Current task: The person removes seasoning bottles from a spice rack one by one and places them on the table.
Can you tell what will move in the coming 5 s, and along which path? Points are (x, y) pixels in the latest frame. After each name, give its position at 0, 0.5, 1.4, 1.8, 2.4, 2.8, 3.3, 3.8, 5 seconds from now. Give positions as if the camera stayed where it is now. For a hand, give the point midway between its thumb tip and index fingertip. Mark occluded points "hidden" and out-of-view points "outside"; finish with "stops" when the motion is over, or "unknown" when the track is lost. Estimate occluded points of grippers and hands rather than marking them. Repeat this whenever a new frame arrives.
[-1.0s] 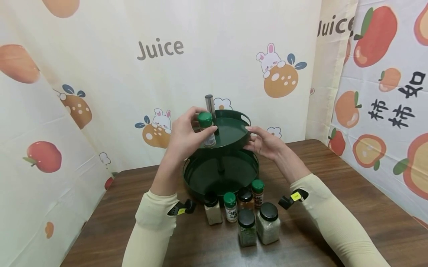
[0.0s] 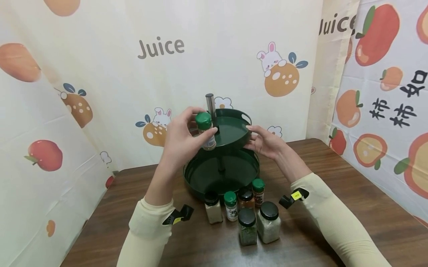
green-capped seasoning bottle with white label: (206, 131) (206, 149) (209, 171) (211, 182) (218, 201) (223, 214) (228, 226) stops
left hand: (211, 122) (212, 140) (215, 164) (218, 176) (226, 199) (230, 213) (235, 226) (237, 230) (237, 229)

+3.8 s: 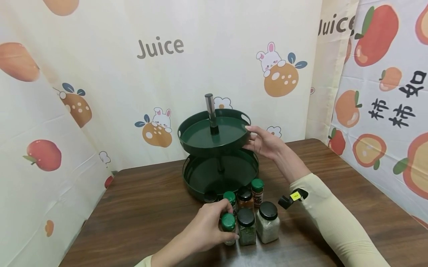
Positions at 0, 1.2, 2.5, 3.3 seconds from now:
left hand: (236, 230) (236, 229) (220, 201) unknown

